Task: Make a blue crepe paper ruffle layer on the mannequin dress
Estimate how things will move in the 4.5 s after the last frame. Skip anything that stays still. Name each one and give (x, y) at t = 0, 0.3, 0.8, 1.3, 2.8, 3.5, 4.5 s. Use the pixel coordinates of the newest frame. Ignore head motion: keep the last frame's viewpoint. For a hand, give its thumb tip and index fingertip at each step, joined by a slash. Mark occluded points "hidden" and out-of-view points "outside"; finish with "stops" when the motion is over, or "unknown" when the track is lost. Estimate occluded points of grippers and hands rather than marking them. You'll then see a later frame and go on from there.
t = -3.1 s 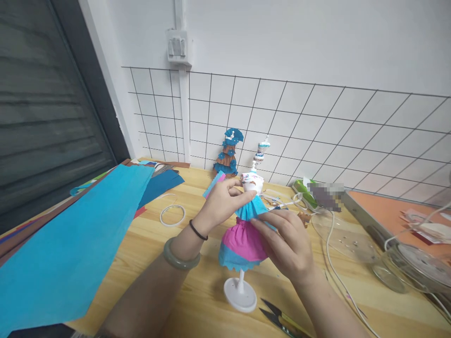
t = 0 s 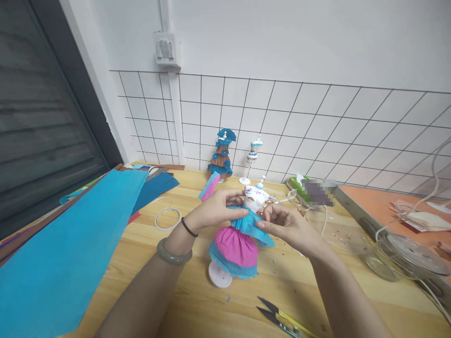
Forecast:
small white mannequin with pink and blue skirt: (238, 239) (237, 239) (221, 231) (220, 232) (236, 237) (238, 238) (242, 236)
blue crepe paper ruffle strip: (253, 226) (253, 226) (246, 220) (253, 220) (264, 230) (261, 230) (257, 223)
left hand: (251, 215)/(255, 195) (251, 215)/(258, 199) (239, 203)/(245, 184) (239, 204)/(243, 191) (251, 211)/(257, 202) (251, 217)/(257, 198) (252, 216)/(257, 193)
right hand: (257, 223)/(268, 225) (256, 227)/(265, 231) (256, 223)/(257, 237) (267, 228)/(268, 228) (253, 218)/(258, 225) (254, 216)/(253, 219) (256, 212)/(262, 214)

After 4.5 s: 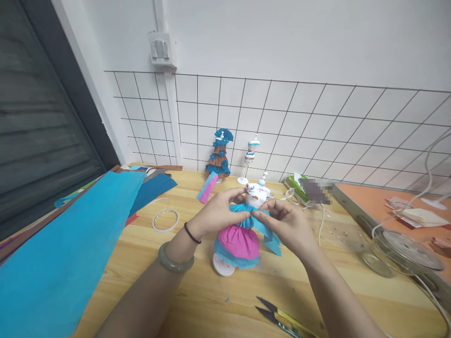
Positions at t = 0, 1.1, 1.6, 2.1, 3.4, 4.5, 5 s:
small white mannequin with pink and blue skirt: (240, 236) (238, 232) (238, 238) (236, 238) (233, 243) (229, 239) (230, 239)
blue crepe paper ruffle strip: (255, 223) (248, 209) (242, 212) (240, 211) (244, 227) (251, 228) (252, 230)
left hand: (250, 215)/(255, 192) (249, 197)/(243, 187) (252, 198)/(247, 191) (251, 197)/(246, 191) (252, 213)/(257, 199) (249, 217)/(251, 191) (248, 222)/(251, 191)
right hand: (253, 212)/(260, 214) (258, 212)/(258, 202) (254, 225)/(245, 224) (249, 228)/(236, 226) (249, 216)/(243, 205) (255, 226)/(258, 230) (255, 225)/(249, 230)

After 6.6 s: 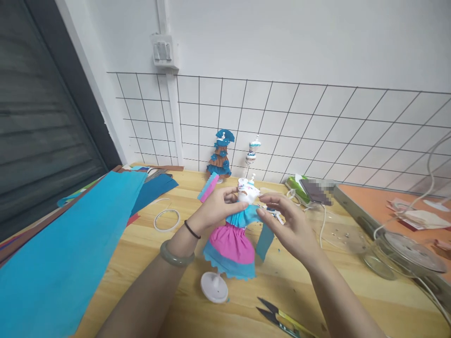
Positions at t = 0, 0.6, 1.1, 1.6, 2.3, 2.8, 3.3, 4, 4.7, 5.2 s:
blue crepe paper ruffle strip: (248, 217) (243, 213) (241, 211) (251, 227) (254, 234) (254, 234) (256, 232) (254, 231) (252, 227) (238, 220)
left hand: (252, 205)/(252, 194) (252, 201)/(251, 195) (251, 199)/(251, 193) (251, 211)/(247, 180) (256, 224)/(257, 193) (252, 223)/(254, 191) (250, 226)/(252, 188) (253, 217)/(256, 194) (255, 216)/(256, 193) (252, 208)/(250, 189)
right hand: (258, 212)/(259, 205) (256, 225)/(246, 225) (249, 232)/(237, 232) (260, 212)/(256, 211) (252, 219)/(260, 227) (256, 224)/(253, 230) (253, 219)/(256, 225) (252, 218)/(255, 224) (253, 214)/(255, 219) (256, 222)/(244, 220)

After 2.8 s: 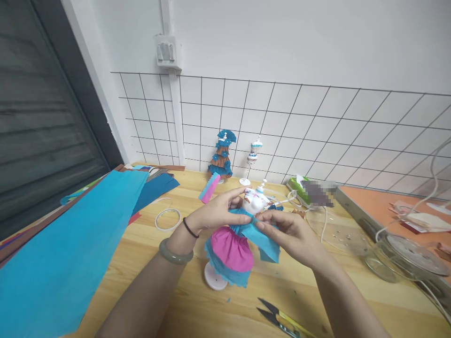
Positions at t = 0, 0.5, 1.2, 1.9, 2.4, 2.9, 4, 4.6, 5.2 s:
small white mannequin with pink and blue skirt: (233, 243) (234, 243) (233, 244) (232, 241) (232, 240) (231, 239) (237, 240) (236, 239) (243, 243)
blue crepe paper ruffle strip: (255, 234) (257, 232) (255, 231) (253, 227) (240, 220) (237, 213) (246, 218) (246, 221) (253, 228)
left hand: (253, 223)/(255, 191) (251, 226)/(253, 189) (255, 217)/(257, 195) (256, 217)/(257, 194) (254, 208)/(251, 189) (252, 204)/(250, 188) (255, 207)/(239, 174) (254, 207)/(240, 175) (256, 217)/(249, 180)
right hand: (257, 224)/(254, 230) (254, 219)/(257, 225) (253, 219)/(257, 225) (254, 215)/(256, 219) (257, 222)/(246, 220) (249, 232)/(240, 230) (247, 217)/(263, 193) (257, 219)/(258, 190) (260, 220)/(256, 213)

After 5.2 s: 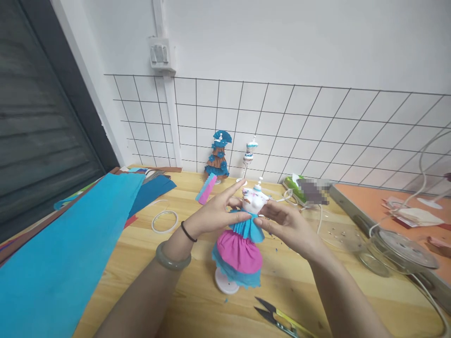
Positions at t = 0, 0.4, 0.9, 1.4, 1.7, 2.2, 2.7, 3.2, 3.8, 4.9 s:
small white mannequin with pink and blue skirt: (239, 243) (237, 246) (235, 245) (234, 244) (232, 243) (233, 243) (232, 243) (233, 242) (234, 235) (232, 237)
blue crepe paper ruffle strip: (249, 228) (252, 235) (257, 237) (257, 236) (254, 231) (253, 232) (252, 231) (253, 232) (246, 213) (237, 211)
left hand: (252, 217)/(245, 180) (255, 227)/(249, 181) (252, 222)/(247, 177) (248, 218)/(241, 173) (247, 218)/(244, 174) (247, 222)/(245, 176) (248, 219)/(248, 179) (253, 219)/(249, 179) (247, 199)/(233, 173) (246, 197)/(233, 176)
right hand: (255, 220)/(252, 213) (254, 226)/(247, 209) (254, 223)/(256, 223) (255, 225)/(253, 234) (254, 221)/(251, 227) (250, 219)/(251, 225) (250, 219)/(251, 224) (251, 217)/(255, 226) (257, 220)/(251, 208) (246, 231)/(234, 229)

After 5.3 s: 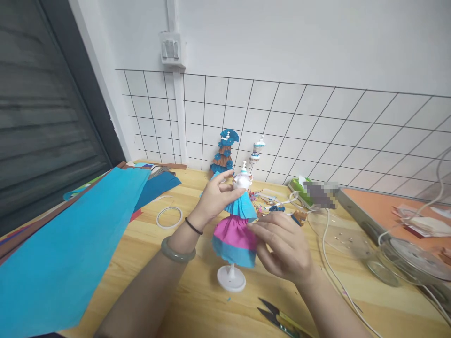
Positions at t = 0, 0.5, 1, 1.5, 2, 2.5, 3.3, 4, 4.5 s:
small white mannequin with pink and blue skirt: (237, 230) (241, 240) (244, 244) (244, 243) (243, 241) (243, 243) (243, 242) (242, 242) (244, 235)
blue crepe paper ruffle strip: (242, 207) (251, 227) (257, 231) (261, 232) (266, 237) (264, 234) (262, 233) (261, 232) (255, 212)
left hand: (247, 191)/(235, 172) (257, 211)/(251, 179) (262, 216)/(255, 181) (259, 219)/(253, 179) (259, 220)/(256, 180) (259, 223)/(259, 181) (257, 219)/(259, 181) (259, 219)/(260, 181) (253, 202)/(244, 173)
right hand: (259, 234)/(247, 230) (257, 218)/(257, 206) (258, 215)/(259, 206) (262, 217)/(260, 209) (264, 227)/(263, 231) (262, 221)/(261, 226) (260, 218)/(260, 222) (257, 216)/(261, 224) (260, 220)/(260, 205)

